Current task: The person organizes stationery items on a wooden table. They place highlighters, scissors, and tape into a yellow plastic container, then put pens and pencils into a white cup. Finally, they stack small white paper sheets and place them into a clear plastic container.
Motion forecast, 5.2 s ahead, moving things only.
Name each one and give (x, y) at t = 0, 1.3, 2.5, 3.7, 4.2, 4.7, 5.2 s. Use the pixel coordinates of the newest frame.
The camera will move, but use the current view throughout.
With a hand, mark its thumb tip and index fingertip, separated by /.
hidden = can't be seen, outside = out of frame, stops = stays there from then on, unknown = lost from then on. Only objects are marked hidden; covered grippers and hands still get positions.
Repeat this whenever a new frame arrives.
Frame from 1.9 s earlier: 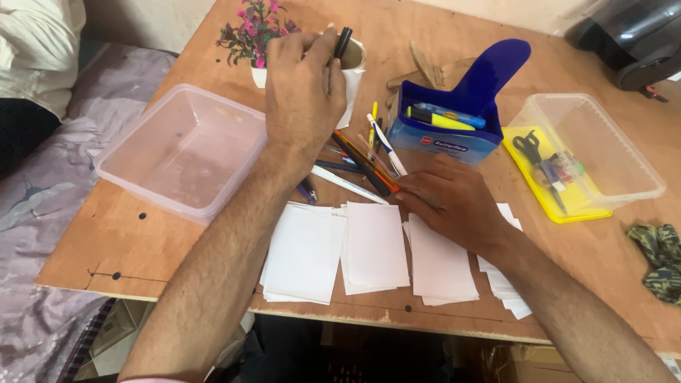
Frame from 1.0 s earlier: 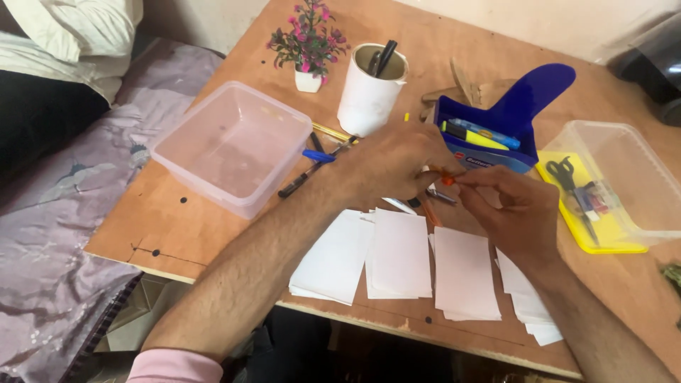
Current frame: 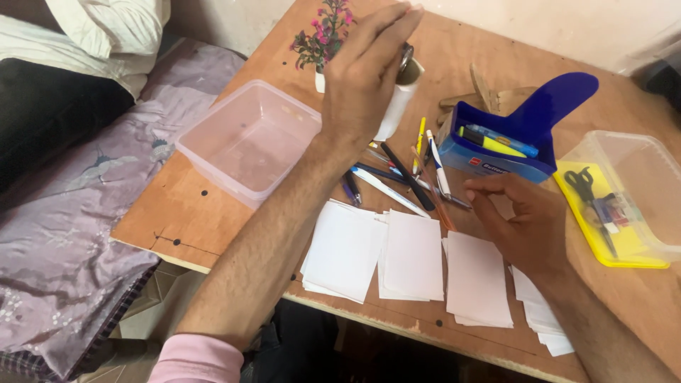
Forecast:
slim orange pen: (441, 209) (444, 203) (395, 47) (380, 61) (380, 61) (380, 61) hidden
white pen with dark clip: (437, 163) (437, 163) (437, 163) (518, 119) (409, 50) hidden hidden
light blue and white pen: (441, 193) (441, 193) (441, 193) (441, 193) (441, 193) (441, 187) (491, 152)
left hand: (396, 44)/(411, 11) (437, 167)/(454, 166) (391, 65)/(399, 9) (478, 118)/(489, 111) (400, 62)/(399, 43) (397, 77)/(403, 49) (480, 151)/(481, 134)
right hand: (474, 192)/(472, 182) (449, 218)/(452, 206) (470, 202)/(473, 182) (513, 186)/(535, 159) (478, 194)/(483, 180) (470, 207)/(465, 192) (542, 170)/(547, 171)

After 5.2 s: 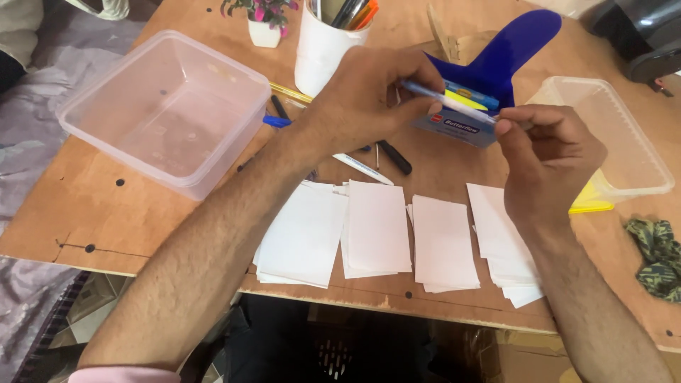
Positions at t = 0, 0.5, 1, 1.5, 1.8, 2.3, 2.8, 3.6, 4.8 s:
light blue and white pen: (451, 103) outside outside (357, 9) (364, 17) stops
long black pen: (394, 156) (394, 156) (394, 156) (383, 139) (426, 133) (356, 12) hidden hidden hidden
left hand: (438, 104)/(438, 84) outside/(323, 11) (339, 2)/outside (348, 26)/(364, 9) (410, 139)/(429, 120) outside outside (388, 61)/(400, 60) unknown
right hand: (502, 121)/(507, 122) (457, 139)/(469, 119) (437, 162)/(426, 145) (418, 172)/(414, 161) (454, 148)/(451, 136) (457, 141)/(459, 130) (442, 151)/(444, 144) (418, 184)/(399, 173) (442, 148)/(446, 139)

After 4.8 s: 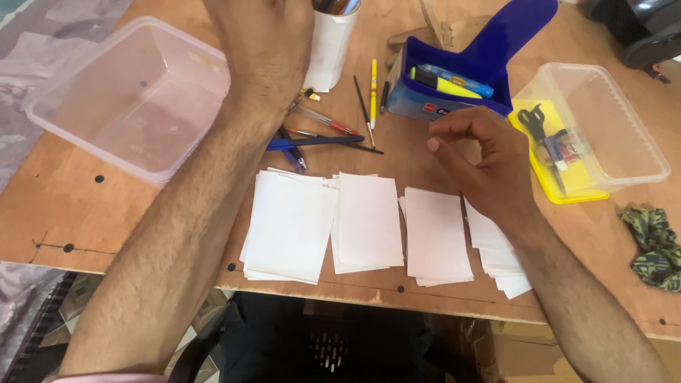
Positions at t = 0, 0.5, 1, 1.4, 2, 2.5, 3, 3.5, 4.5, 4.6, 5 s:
yellow pen: (373, 94) (373, 94) (373, 94) (373, 94) (381, 71) outside outside outside (341, 5) stops
short dark pencil: (384, 98) (384, 98) (384, 98) (384, 98) (384, 98) (384, 98) (384, 98) (384, 98) (395, 61) (390, 25) outside
right hand: (434, 141)/(438, 131) (433, 144)/(434, 140) (434, 146)/(435, 142) (433, 149)/(435, 143) stops

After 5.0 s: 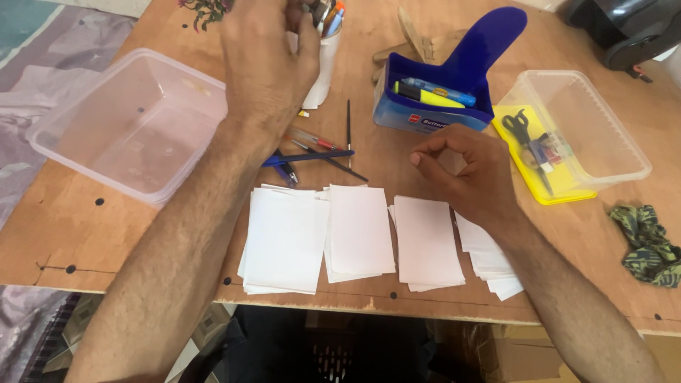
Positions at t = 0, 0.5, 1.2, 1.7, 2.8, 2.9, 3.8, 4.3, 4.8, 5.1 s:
dark blue capped pen: (310, 156) (310, 156) (310, 151) (321, 15) hidden hidden hidden hidden hidden hidden
thin dark pencil: (333, 162) (333, 162) (333, 162) (333, 162) (323, 160) (331, 163) (375, 97) hidden hidden hidden
left hand: (302, 21)/(302, 4) (346, 67)/(360, 62) (380, 82)/(383, 75) outside/(252, 20) (335, 41)/(347, 35) (360, 85)/(371, 85) (377, 58)/(389, 36) outside (294, 13)/outside (342, 108)/(356, 110)
right hand: (418, 156)/(421, 154) (418, 157)/(420, 154) (418, 157)/(422, 154) (418, 156)/(420, 153) (388, 195)/(365, 184) (392, 192)/(372, 183) (410, 157)/(409, 149) (410, 158)/(411, 153) (411, 162)/(409, 157) (413, 163)/(409, 157)

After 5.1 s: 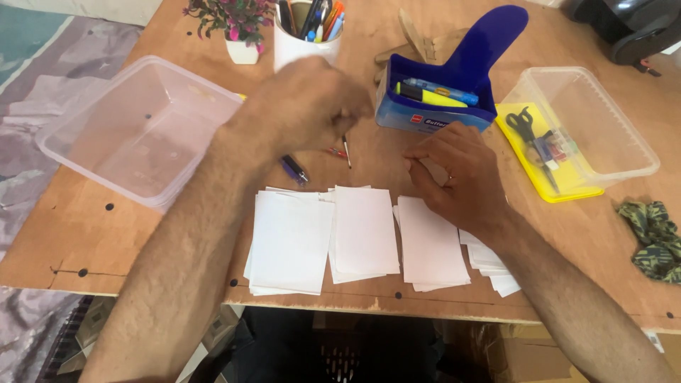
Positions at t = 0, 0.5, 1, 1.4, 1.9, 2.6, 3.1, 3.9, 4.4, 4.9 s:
thin black paintbrush: (347, 151) (350, 154) (335, 151) (319, 148) (295, 144) (347, 166) hidden hidden hidden hidden
left hand: (344, 110)/(357, 111) (336, 133)/(343, 134) outside outside/(279, 3) (335, 46)/(334, 42) (324, 173)/(328, 156) (302, 3)/(312, 19) outside/(271, 12) outside/(265, 5) unknown

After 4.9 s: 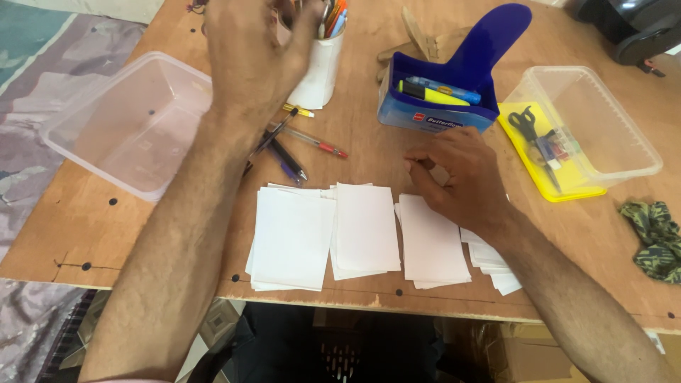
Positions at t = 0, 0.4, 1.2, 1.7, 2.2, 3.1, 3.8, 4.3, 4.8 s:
clear red pen: (316, 143) (337, 150) hidden hidden hidden hidden hidden hidden hidden
clear pen with black cap: (270, 138) (270, 138) (270, 138) (270, 138) (309, 134) (394, 126) (449, 111) hidden hidden
right hand: (415, 164)/(411, 159) (414, 164)/(411, 159) (414, 164)/(410, 158) (413, 164)/(410, 160) (411, 166)/(408, 162) (406, 169)/(408, 152) (457, 129)/(481, 95) (431, 148)/(447, 110) (425, 150)/(436, 121)

